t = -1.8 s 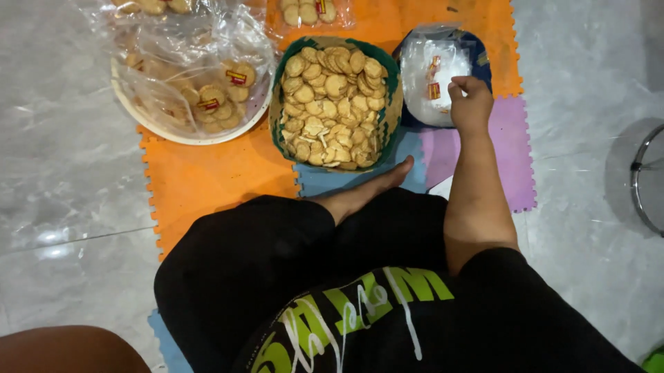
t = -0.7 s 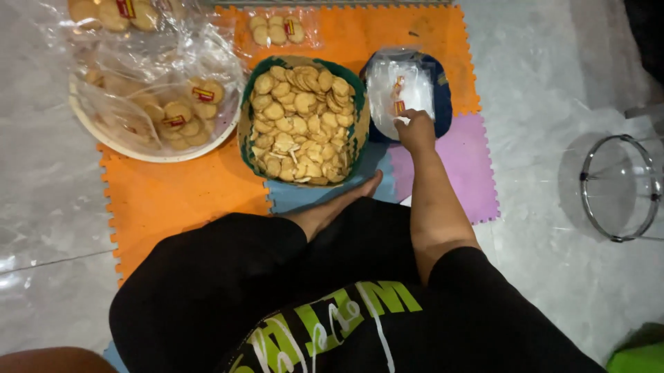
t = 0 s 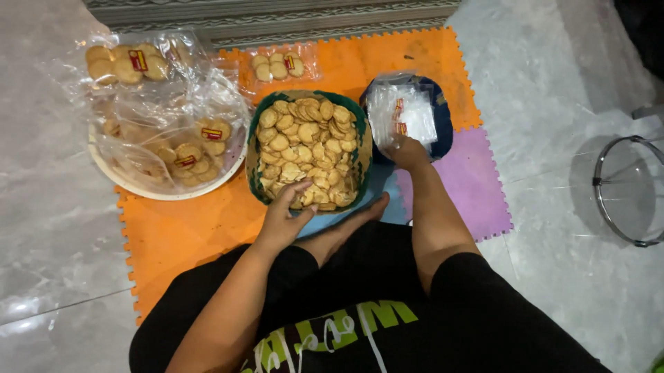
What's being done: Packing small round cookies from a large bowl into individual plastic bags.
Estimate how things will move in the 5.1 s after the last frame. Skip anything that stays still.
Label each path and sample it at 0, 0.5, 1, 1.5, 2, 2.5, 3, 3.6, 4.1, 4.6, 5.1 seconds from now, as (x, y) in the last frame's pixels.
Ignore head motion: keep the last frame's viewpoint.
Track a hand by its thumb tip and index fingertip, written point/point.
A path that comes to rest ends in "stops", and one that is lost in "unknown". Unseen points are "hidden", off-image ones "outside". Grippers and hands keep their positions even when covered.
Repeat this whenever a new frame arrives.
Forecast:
clear plastic bag with red label: (395, 116) (406, 118) (312, 202) (291, 218) (292, 227) (296, 213) (282, 196) (280, 192) (266, 187) (267, 188) (283, 201)
left hand: (317, 209)/(312, 182) (330, 195)/(322, 168) (316, 192)/(300, 152) (268, 167)/(307, 168) (310, 196)/(324, 186) (302, 188)/(306, 175) (267, 168)/(277, 160) (262, 163)/(275, 152) (238, 163)/(255, 150) (235, 164)/(257, 149) (256, 165)/(282, 165)
right hand: (389, 146)/(394, 137) (428, 110)/(428, 104) (315, 176)/(304, 156) (302, 163)/(299, 149) (313, 199)/(322, 201) (322, 187)/(321, 186) (344, 151)/(343, 143) (337, 153)/(339, 147) (339, 149)/(339, 147) (335, 149)/(335, 148) (335, 143)/(339, 148)

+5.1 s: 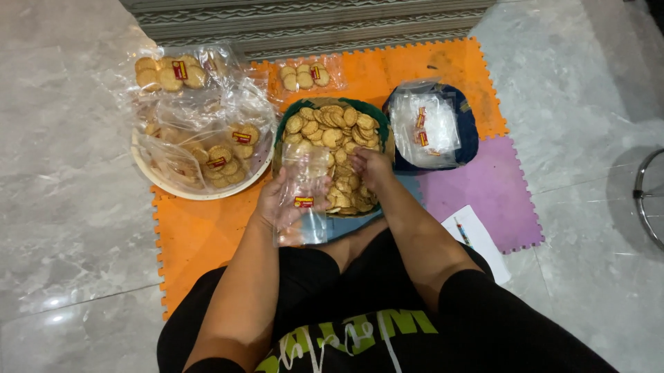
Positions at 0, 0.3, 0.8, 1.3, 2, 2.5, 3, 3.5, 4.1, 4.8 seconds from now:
clear plastic bag with red label: (304, 195) (307, 205) (327, 218) (317, 154) (319, 166) (310, 153) (293, 145) (301, 148) (304, 150) (305, 154)
small round cookie: hidden (342, 134) (330, 202) (331, 155) (328, 166) (305, 151) (286, 146) (293, 149) stops
left hand: (280, 166)/(304, 166) (290, 172)/(307, 176) (322, 177)/(343, 187) (292, 168)/(310, 163) (312, 186)/(311, 178) (299, 169)/(297, 171) (286, 164)/(282, 164) (292, 167)/(288, 166) (290, 167)/(285, 167) (292, 168)/(285, 171)
right hand: (355, 147)/(358, 152) (358, 130)/(353, 137) (343, 191)/(341, 194) (353, 164)/(344, 150) (352, 168)/(340, 152) (356, 143)/(350, 125) (368, 152)/(369, 136) (363, 150)/(363, 129) (372, 130)/(377, 121) (374, 135)/(370, 130)

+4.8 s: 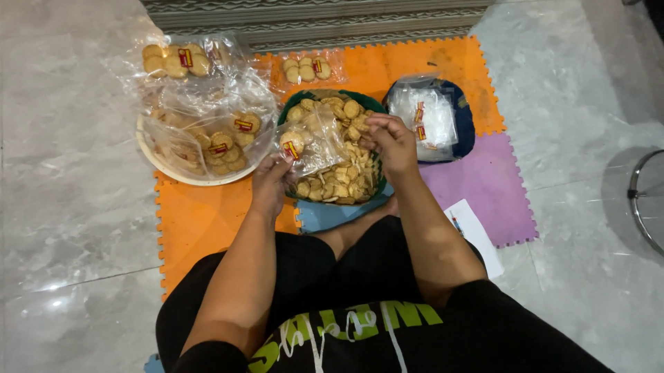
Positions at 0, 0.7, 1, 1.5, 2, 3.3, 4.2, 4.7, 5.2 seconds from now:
clear plastic bag with red label: (304, 144) (311, 151) (306, 146) (317, 154) (317, 211) (324, 155) (321, 157) (319, 156) (331, 167)
small round cookie: (292, 143) (299, 146) (292, 143) (309, 151) (313, 209) (311, 165) (308, 160) (310, 153) (317, 167)
small round cookie: (365, 123) (348, 143) (361, 127) (352, 150) (341, 184) (332, 155) (333, 163) (328, 162) (328, 175)
left hand: (291, 158)/(284, 161) (297, 159)/(289, 161) (290, 157)/(283, 159) (235, 156)/(304, 140) (294, 159)/(335, 160) (243, 148)/(303, 149) (312, 176)/(305, 161) (303, 166)/(305, 170) (276, 144)/(311, 146)
right hand: (372, 126)/(368, 120) (346, 145)/(352, 127) (362, 127)/(367, 115) (355, 149)/(356, 143) (344, 187)/(342, 179) (354, 147)/(355, 145) (347, 166)/(344, 149) (342, 167)/(340, 149) (353, 170)/(345, 161)

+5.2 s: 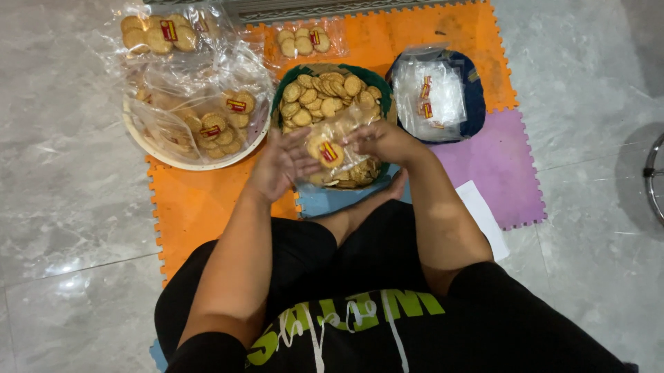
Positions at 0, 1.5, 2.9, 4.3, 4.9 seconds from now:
clear plastic bag with red label: (334, 147) (329, 163) (327, 126) (320, 145) (332, 154)
small round cookie: (319, 147) (312, 188) (305, 123) (302, 139) (312, 155)
small round cookie: (331, 155) (328, 187) (315, 133) (312, 156) (323, 170)
left hand: (274, 123)/(313, 125) (328, 186)/(322, 181) (294, 137)/(301, 143) (298, 143)/(297, 140) (265, 128)/(308, 137)
right hand: (356, 150)/(348, 140) (340, 148)/(342, 147) (364, 144)/(353, 130) (345, 161)/(327, 142) (361, 165)/(347, 160)

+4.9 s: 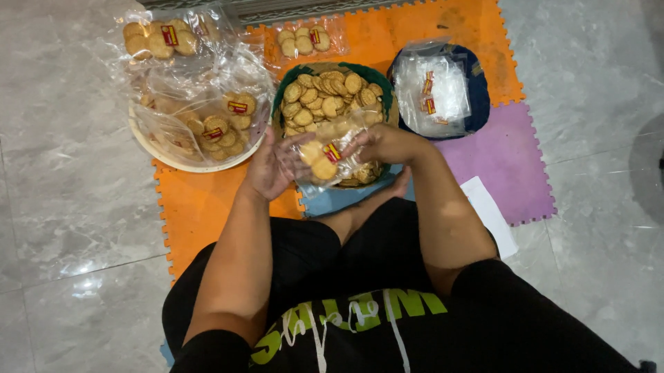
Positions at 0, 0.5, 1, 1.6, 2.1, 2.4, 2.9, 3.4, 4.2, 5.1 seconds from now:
clear plastic bag with red label: (332, 151) (333, 176) (339, 160) (323, 121) (284, 105) (290, 109) (294, 109) (295, 111) (299, 113) (296, 117)
small round cookie: (312, 152) (318, 194) (318, 187) (289, 127) (253, 117) (257, 121) (260, 121) (262, 122) (264, 124) (262, 128)
small round cookie: (324, 168) (335, 196) (332, 191) (297, 145) (266, 135) (269, 139) stops
left hand: (264, 127)/(308, 134) (337, 185)/(338, 180) (335, 185)/(335, 178) (296, 137)/(295, 131) (257, 123)/(262, 126) (255, 121)/(264, 122) (258, 121)/(267, 123) (260, 122)/(269, 125) (266, 126)/(269, 126) (267, 131)/(267, 127)
right hand: (362, 162)/(348, 156) (334, 164)/(350, 158) (346, 140)/(352, 139) (362, 105)/(363, 109) (377, 109)/(376, 106) (373, 107)/(372, 102) (372, 103)/(374, 95) (376, 92)/(376, 91) (374, 99)/(376, 90) (382, 81)/(389, 75)

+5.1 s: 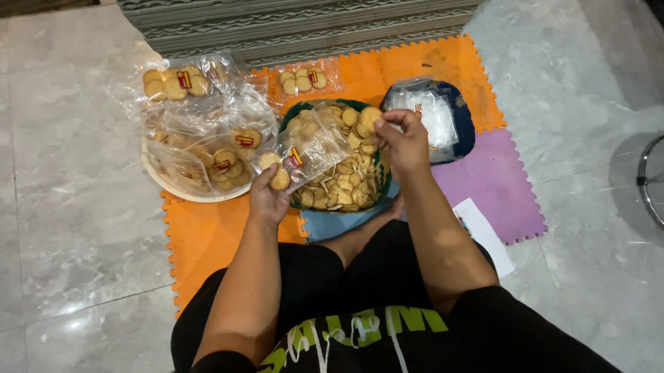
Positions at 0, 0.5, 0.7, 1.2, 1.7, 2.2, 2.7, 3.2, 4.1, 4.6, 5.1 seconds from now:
clear plastic bag with red label: (301, 153) (309, 159) (312, 162) (311, 163) (310, 159) (311, 159) (309, 158) (310, 161) (318, 166) stops
small round cookie: (270, 164) (277, 164) (278, 166) (278, 166) (276, 165) (279, 166) (277, 165) (277, 165) (289, 167) stops
small round cookie: (278, 178) (283, 180) (285, 182) (285, 183) (284, 180) (286, 181) (285, 180) (283, 181) (296, 184) stops
small round cookie: (370, 120) (361, 126) (359, 128) (359, 134) (355, 134) (357, 133) (351, 134) (356, 137) (319, 167) stops
left hand: (274, 167)/(275, 163) (280, 169)/(279, 165) (282, 170)/(280, 165) (282, 170)/(280, 164) (282, 167)/(279, 165) (283, 167)/(277, 165) (283, 165)/(278, 161) (281, 168)/(279, 166) (294, 169)/(291, 164) (297, 169)/(296, 166) (295, 166)/(297, 166)
right hand: (379, 122)/(385, 116) (365, 129)/(379, 119) (363, 131)/(375, 120) (362, 135)/(370, 117) (360, 136)/(363, 127) (361, 133)/(365, 129) (357, 131)/(360, 128) (360, 134)/(369, 121) (340, 169)/(335, 152) (332, 180)/(331, 167) (327, 175)/(328, 166)

